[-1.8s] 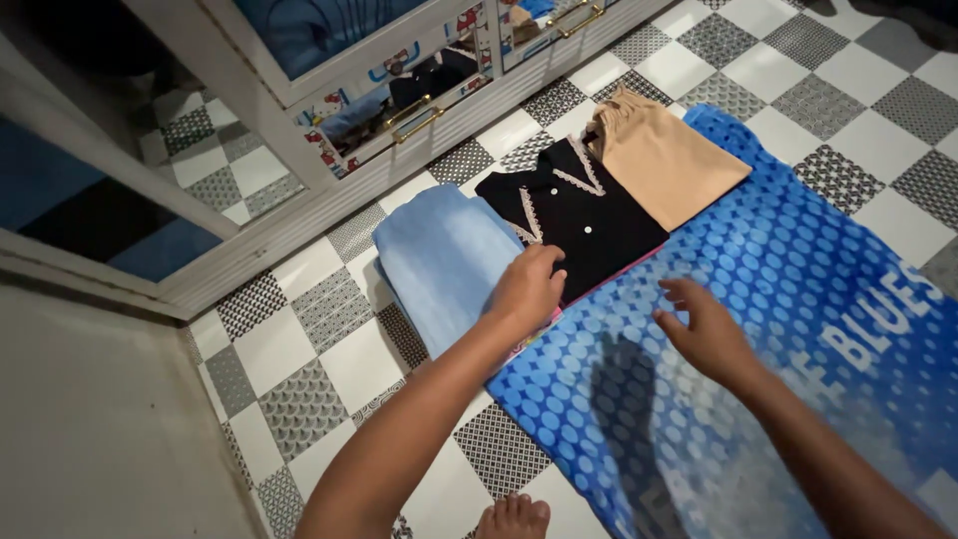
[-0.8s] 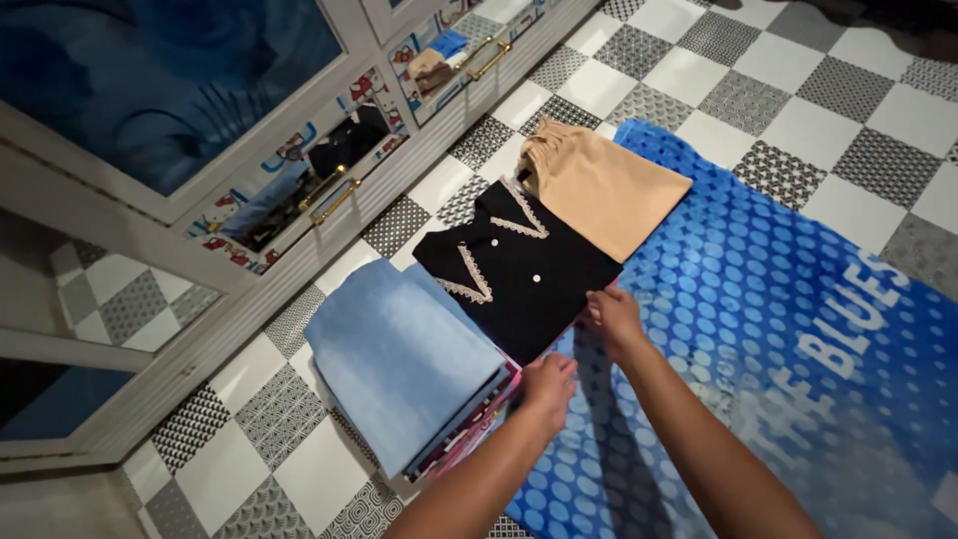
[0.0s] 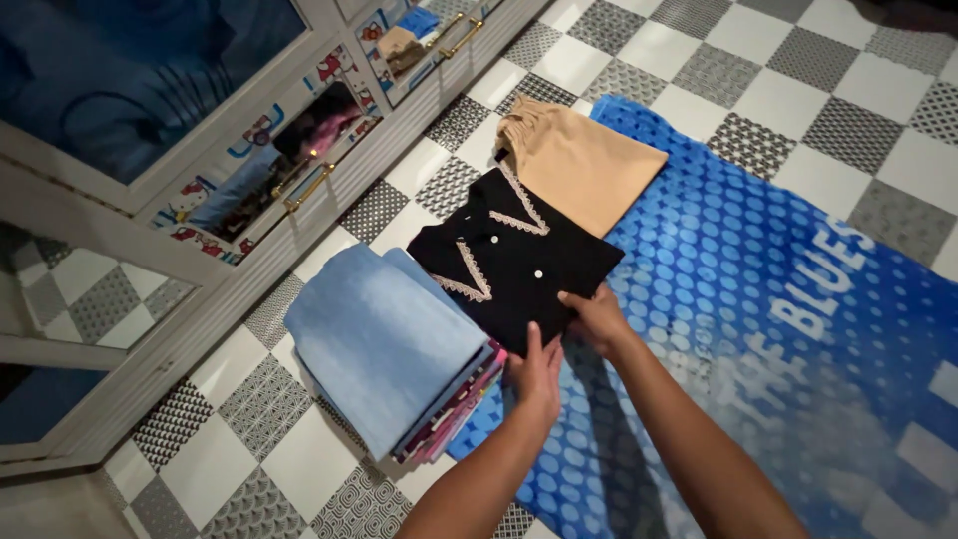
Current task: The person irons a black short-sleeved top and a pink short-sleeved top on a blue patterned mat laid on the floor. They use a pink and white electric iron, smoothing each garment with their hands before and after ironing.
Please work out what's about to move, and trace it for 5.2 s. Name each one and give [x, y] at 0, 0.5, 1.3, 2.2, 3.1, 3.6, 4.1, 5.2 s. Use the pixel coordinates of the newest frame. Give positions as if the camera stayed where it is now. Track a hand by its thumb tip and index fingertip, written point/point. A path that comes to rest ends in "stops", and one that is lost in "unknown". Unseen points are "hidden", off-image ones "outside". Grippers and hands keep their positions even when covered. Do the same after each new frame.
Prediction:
black top with lace-trimmed collar: [518, 260] [651, 385] [688, 416] [772, 360] [766, 392] stops
pink and white electric iron: hidden hidden hidden hidden hidden outside outside [843, 406]
left hand: [534, 323]/[523, 332] [634, 444]/[626, 440] [603, 390]/[580, 372] [701, 380]/[683, 331] [758, 442]/[779, 392] [684, 478]/[712, 431] [685, 417]/[670, 370] [669, 414]/[681, 400]
right hand: [555, 293]/[570, 284] [692, 435]/[702, 426] [692, 355]/[685, 343] [811, 443]/[827, 429] [772, 422]/[803, 388] outside outside [856, 384]/[855, 402]

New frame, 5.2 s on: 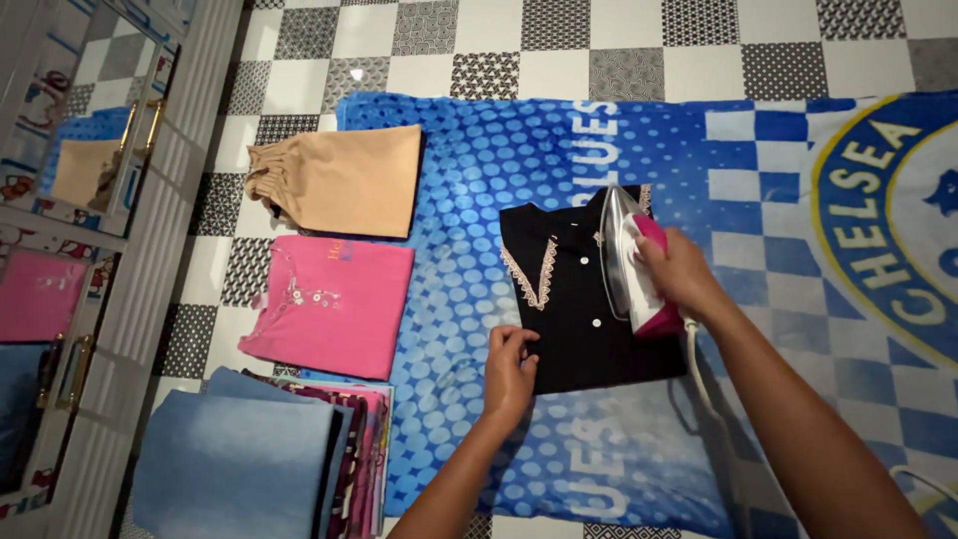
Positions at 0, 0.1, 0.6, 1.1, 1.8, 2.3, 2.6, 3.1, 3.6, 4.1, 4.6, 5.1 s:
pink and white electric iron: [638, 269] [643, 297] [641, 282] [641, 282] [641, 282] [554, 337] [543, 313] [539, 316] [535, 297] [530, 305] [643, 323] [640, 301]
left hand: [534, 356]/[534, 339] [534, 356]/[534, 339] [527, 358]/[532, 338] [520, 356]/[524, 337] [529, 354]/[533, 336] [485, 358]/[472, 336] [485, 361]/[469, 340] [484, 361]/[470, 342] [485, 363]/[471, 344] [478, 355]/[469, 341] [574, 330]/[557, 287] [579, 336]/[563, 290]
right hand: [629, 251]/[644, 261] [638, 280]/[652, 288] [842, 226]/[800, 225] outside [697, 261]/[710, 233] [538, 343]/[550, 299] [530, 322]/[543, 288] [526, 323]/[540, 287] [523, 299]/[536, 264] [516, 311]/[528, 274] [652, 316]/[663, 284] [644, 288]/[652, 258]

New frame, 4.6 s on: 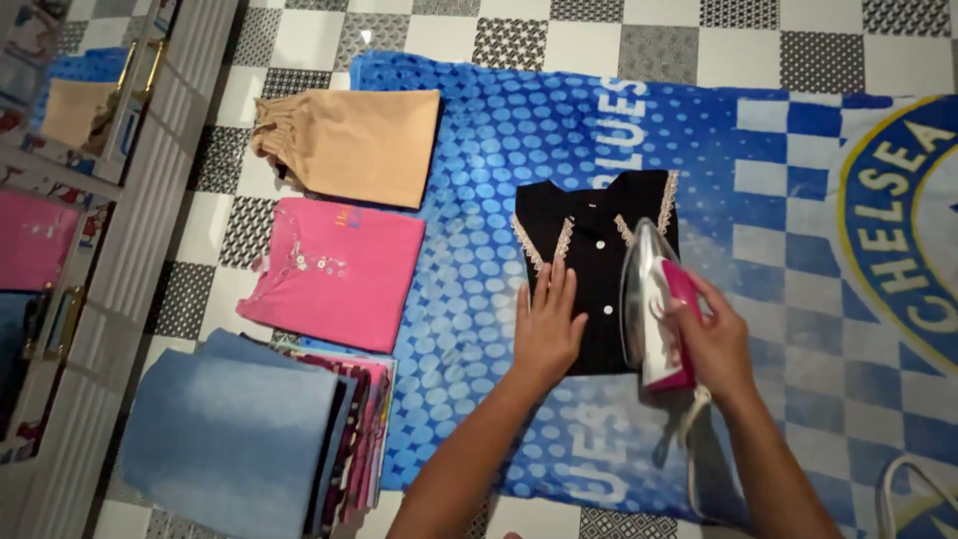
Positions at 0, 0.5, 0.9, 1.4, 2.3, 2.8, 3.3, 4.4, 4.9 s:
pink and white electric iron: [657, 310] [656, 288] [655, 246] [654, 237] [671, 316] [570, 343] [564, 349] [540, 306] [663, 316]
left hand: [587, 312]/[572, 268] [591, 319]/[578, 271] [591, 317]/[579, 270] [590, 316]/[579, 269] [590, 322]/[578, 274] [493, 344]/[475, 304] [483, 347]/[472, 307] [462, 349]/[451, 316] [590, 327]/[574, 279]
right hand: [671, 303]/[683, 272] [665, 274]/[675, 244] [661, 232]/[672, 202] [663, 239]/[675, 213] [677, 304]/[691, 273] [565, 346]/[578, 299] [547, 352]/[565, 309] [528, 315]/[539, 273] [678, 308]/[690, 276]

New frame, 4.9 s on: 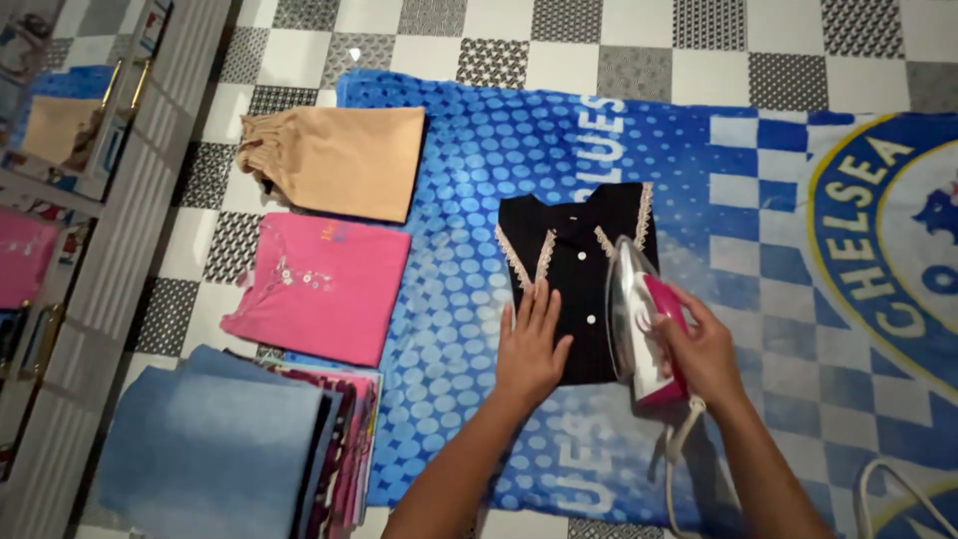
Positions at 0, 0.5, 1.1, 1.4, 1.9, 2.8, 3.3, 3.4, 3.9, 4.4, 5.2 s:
pink and white electric iron: [645, 325] [640, 283] [639, 301] [635, 254] [647, 341] [654, 360] [636, 249] [637, 262] [632, 295] [638, 319] [639, 262]
right hand: [658, 318]/[669, 286] [644, 277]/[654, 247] [645, 291]/[653, 257] [643, 238]/[653, 208] [656, 333]/[664, 294] [664, 350]/[680, 318] [646, 231]/[658, 203] [638, 257]/[649, 224] [638, 287]/[649, 253] [639, 311]/[650, 277] [632, 249]/[648, 219]

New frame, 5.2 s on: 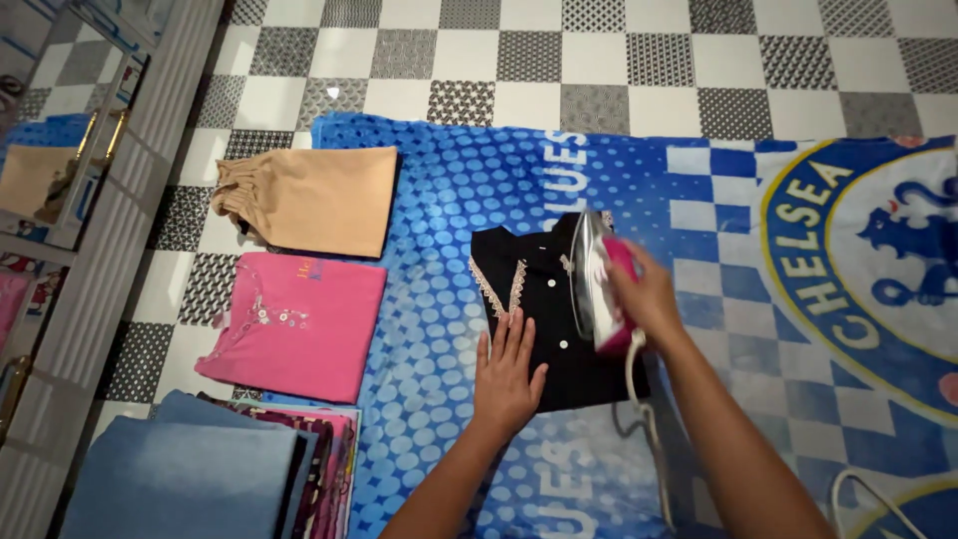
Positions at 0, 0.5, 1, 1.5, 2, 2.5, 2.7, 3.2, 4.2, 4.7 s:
pink and white electric iron: [603, 286] [615, 374] [600, 277] [598, 273] [603, 317] [601, 312] [596, 271] [628, 330] [505, 326] [509, 355]
left hand: [549, 365]/[534, 318] [549, 368]/[533, 320] [550, 366]/[534, 318] [550, 366]/[534, 319] [549, 366]/[533, 319] [548, 369]/[533, 320] [547, 368]/[532, 319] [543, 378]/[527, 329] [457, 393]/[440, 355] [457, 393]/[439, 354]
right hand: [595, 274]/[610, 245] [615, 362]/[626, 326] [607, 258]/[618, 232] [606, 255]/[617, 229] [604, 310]/[615, 278] [600, 306]/[608, 270] [599, 251]/[607, 223] [623, 317]/[642, 287] [497, 321]/[506, 285] [501, 353]/[510, 315]

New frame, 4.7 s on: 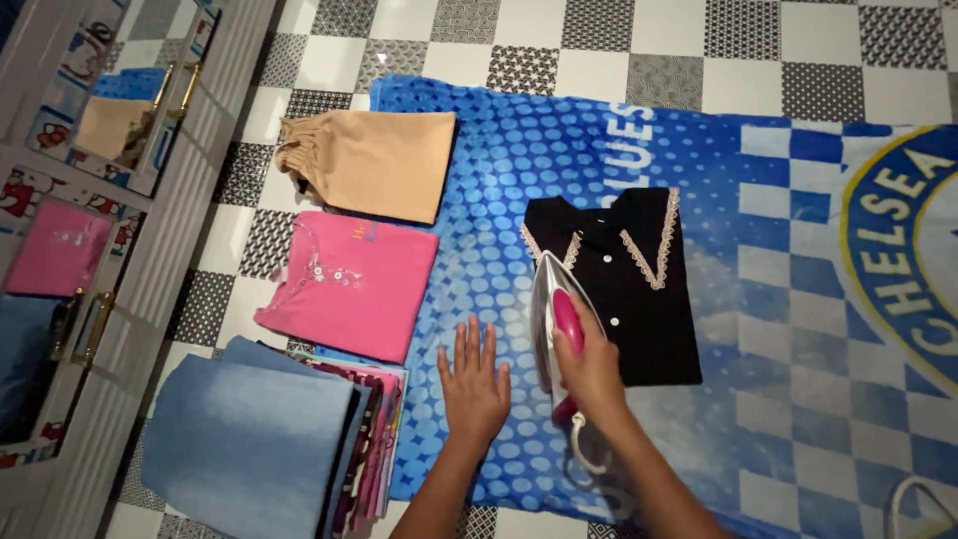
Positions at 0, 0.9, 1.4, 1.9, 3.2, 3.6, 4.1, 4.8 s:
pink and white electric iron: [564, 329] [558, 345] [668, 327] [656, 238] [864, 332] outside outside outside
left hand: [506, 363]/[491, 324] [493, 362]/[485, 326] [598, 348]/[587, 302] [602, 353]/[590, 303] [573, 401]/[570, 353] [568, 405]/[566, 358] [600, 356]/[598, 306] [555, 277]/[519, 262]
right hand: [557, 326]/[567, 290] [544, 344]/[558, 304] [678, 320]/[690, 287] [664, 219]/[674, 193] [872, 348]/[886, 341] outside [687, 336]/[709, 305] [648, 274]/[669, 264]

